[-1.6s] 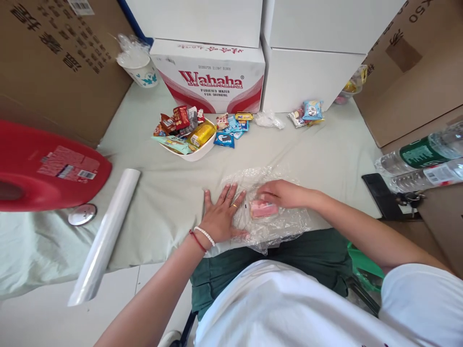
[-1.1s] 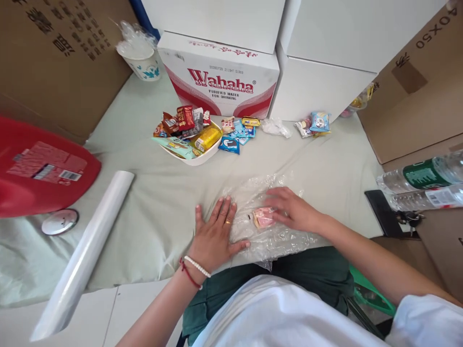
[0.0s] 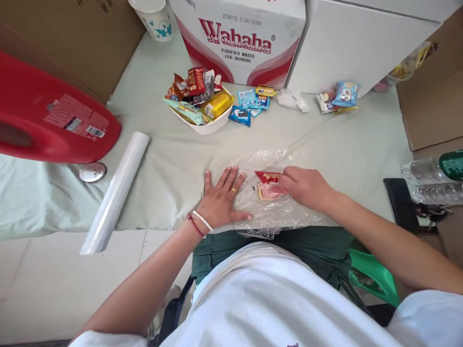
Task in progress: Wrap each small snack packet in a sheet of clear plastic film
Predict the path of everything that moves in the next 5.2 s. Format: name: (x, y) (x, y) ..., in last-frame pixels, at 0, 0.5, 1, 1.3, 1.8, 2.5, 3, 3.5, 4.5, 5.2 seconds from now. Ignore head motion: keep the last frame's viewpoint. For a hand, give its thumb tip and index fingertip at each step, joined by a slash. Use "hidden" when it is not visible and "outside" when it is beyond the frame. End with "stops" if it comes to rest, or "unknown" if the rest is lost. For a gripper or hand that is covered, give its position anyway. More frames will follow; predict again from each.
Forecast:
pink snack packet: (270, 192) hidden hidden hidden hidden hidden (263, 190) (276, 186) (257, 181) (324, 138)
red snack packet: (268, 178) (263, 192) (264, 189) (270, 191) (269, 188) (269, 188) (265, 189) (276, 185) hidden (326, 138)
clear plastic film sheet: (271, 200) (271, 200) (271, 200) (271, 200) (271, 190) (264, 178) (260, 189) (287, 186) (257, 180) (324, 139)
left hand: (250, 212)/(243, 174) (251, 212)/(241, 172) (250, 213)/(240, 172) (234, 206)/(245, 186) (238, 213)/(244, 214) (235, 184)/(226, 172) (231, 183)/(229, 183) (271, 195)/(274, 183) (266, 215)/(270, 201) (229, 202)/(234, 195)
right hand: (281, 181)/(281, 185) (273, 198)/(266, 188) (272, 194)/(265, 181) (283, 200)/(276, 183) (308, 214)/(298, 212) (265, 163)/(265, 149) (277, 200)/(260, 196) (286, 212)/(275, 200) (260, 182)/(258, 180) (337, 136)/(334, 133)

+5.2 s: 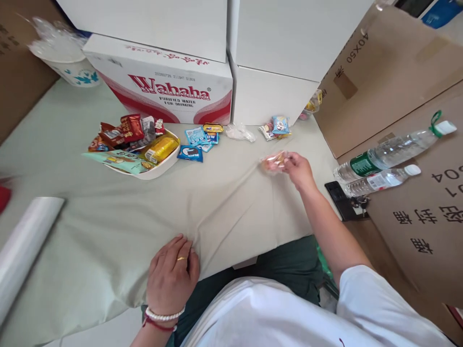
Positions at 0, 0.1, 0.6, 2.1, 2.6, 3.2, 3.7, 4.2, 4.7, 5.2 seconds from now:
pink snack packet: (274, 163) (285, 152) (278, 142) stops
red snack packet: (275, 162) (286, 151) (277, 140) stops
clear plastic film sheet: (274, 163) (285, 152) (278, 142) stops
clear plastic film sheet: (235, 131) (235, 131) (235, 131) (249, 218) (256, 212) (245, 215) (236, 210) (242, 205) (237, 209) (224, 203)
left hand: (191, 252)/(196, 242) (191, 251)/(196, 242) (190, 251)/(196, 241) (245, 221)/(233, 215) (227, 223)/(217, 220) (238, 257)/(241, 253) (232, 222)/(228, 223) (243, 226)/(233, 225) (223, 232)/(209, 218) (202, 209)/(207, 222)
right hand: (282, 161)/(279, 159) (288, 152)/(289, 150) (285, 132)/(283, 128) (279, 198)/(276, 200) (299, 195)/(298, 194) (247, 218)/(244, 221) (230, 234)/(228, 231) (238, 226)/(234, 229) (259, 215)/(258, 209) (244, 192)/(246, 199)

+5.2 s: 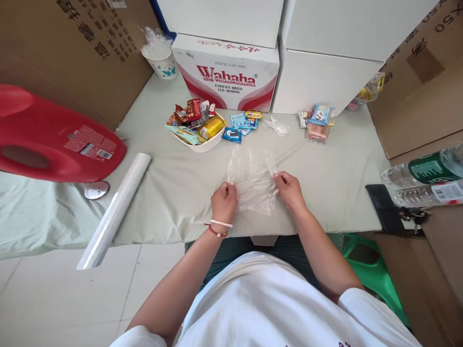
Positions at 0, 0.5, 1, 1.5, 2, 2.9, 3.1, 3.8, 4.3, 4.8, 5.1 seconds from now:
clear plastic film sheet: (253, 181) (258, 189) (269, 187) (278, 188) (272, 187) stops
light blue snack packet: (238, 120) (238, 120) (238, 120) (238, 120) (238, 120) (236, 123) (234, 118) (321, 157) (317, 164) (308, 163) (299, 157)
light blue snack packet: (249, 125) (249, 125) (249, 125) (249, 125) (249, 125) hidden hidden (329, 163) (308, 169) (305, 168) (295, 177)
left hand: (235, 181)/(237, 193) (236, 190)/(238, 183) (249, 196)/(249, 177) (254, 202)/(248, 177) (255, 204)/(248, 179) (252, 202)/(249, 179) (252, 201)/(248, 180) (249, 199)/(248, 180) stops
right hand: (273, 173)/(273, 182) (276, 169)/(275, 180) (299, 164)/(283, 168) (308, 182)/(310, 185) (254, 129)/(249, 129) (247, 127)/(236, 123) (242, 123)/(234, 121) (326, 154)/(315, 146) (316, 174)/(325, 147) (307, 165)/(306, 162) (296, 174)/(301, 153)

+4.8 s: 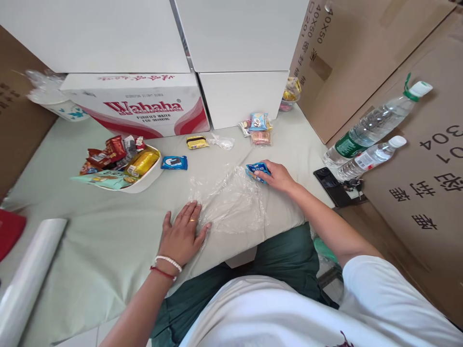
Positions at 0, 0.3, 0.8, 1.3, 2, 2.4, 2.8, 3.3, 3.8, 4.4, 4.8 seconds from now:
light blue snack packet: (258, 170) (248, 167) (250, 167) (266, 166) (255, 182) (277, 182) (261, 174) (222, 209) (221, 207) stops
light blue snack packet: (256, 175) (249, 187) (249, 187) (249, 187) (250, 188) (276, 185) (260, 180) (219, 212) (220, 210) (222, 207) (222, 207)
left hand: (207, 224)/(202, 205) (207, 224)/(203, 205) (207, 224)/(204, 206) (206, 224)/(204, 206) (211, 227)/(204, 205) (215, 232)/(201, 205) (216, 233)/(199, 207) (217, 236)/(197, 208) (211, 235)/(191, 210) (184, 235)/(191, 218) (195, 244)/(190, 215)
right hand: (255, 172)/(257, 169) (249, 184)/(250, 162) (255, 173)/(255, 164) (260, 169)/(264, 166) (251, 188)/(256, 184) (276, 190)/(278, 173) (257, 180)/(257, 168) (217, 210)/(210, 205) (218, 209)/(210, 197) (259, 223)/(252, 222) (247, 200)/(241, 203)

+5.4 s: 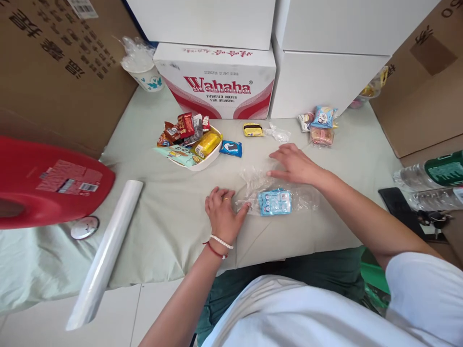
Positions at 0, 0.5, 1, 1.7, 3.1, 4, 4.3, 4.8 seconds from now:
clear plastic film sheet: (275, 195) (274, 199) (271, 199) (267, 194) (284, 193) (253, 194) (254, 191) (279, 194)
light blue snack packet: (275, 201) (275, 201) (274, 202) (270, 198) (273, 193) (252, 194) (253, 191) (279, 194)
light blue snack packet: (273, 203) (273, 203) (273, 204) (270, 200) (273, 194) (252, 195) (253, 192) (278, 195)
left hand: (246, 202)/(235, 192) (257, 202)/(245, 177) (248, 198)/(245, 200) (239, 198)/(235, 198) (270, 194)/(271, 194) (266, 223)/(275, 213) (255, 199)/(246, 191) (276, 227)/(290, 217)
right hand: (269, 174)/(270, 160) (262, 189)/(259, 191) (277, 196)/(275, 190) (265, 177)/(254, 168) (273, 215)/(261, 211) (258, 190)/(255, 187) (261, 191)/(257, 187) (288, 193)/(287, 187)

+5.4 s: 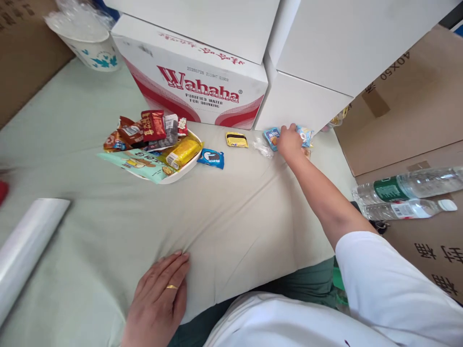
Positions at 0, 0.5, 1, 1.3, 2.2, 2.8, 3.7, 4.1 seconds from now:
clear plastic film sheet: (262, 147) (262, 180) (280, 250) (286, 249) (280, 248) (272, 242) (277, 246) (265, 245)
left hand: (180, 278)/(197, 264) (188, 280)/(190, 272) (283, 246)/(269, 241) (284, 248)/(265, 245) (281, 260)/(262, 235) (242, 244)/(224, 243) (262, 253)/(252, 246) (242, 237)/(233, 229)
right hand: (278, 134)/(281, 131) (256, 179)/(260, 177) (290, 243)/(281, 229) (299, 239)/(291, 236) (292, 238)/(285, 236) (295, 237)/(289, 236) (300, 235)/(295, 232) (295, 243)/(290, 242)

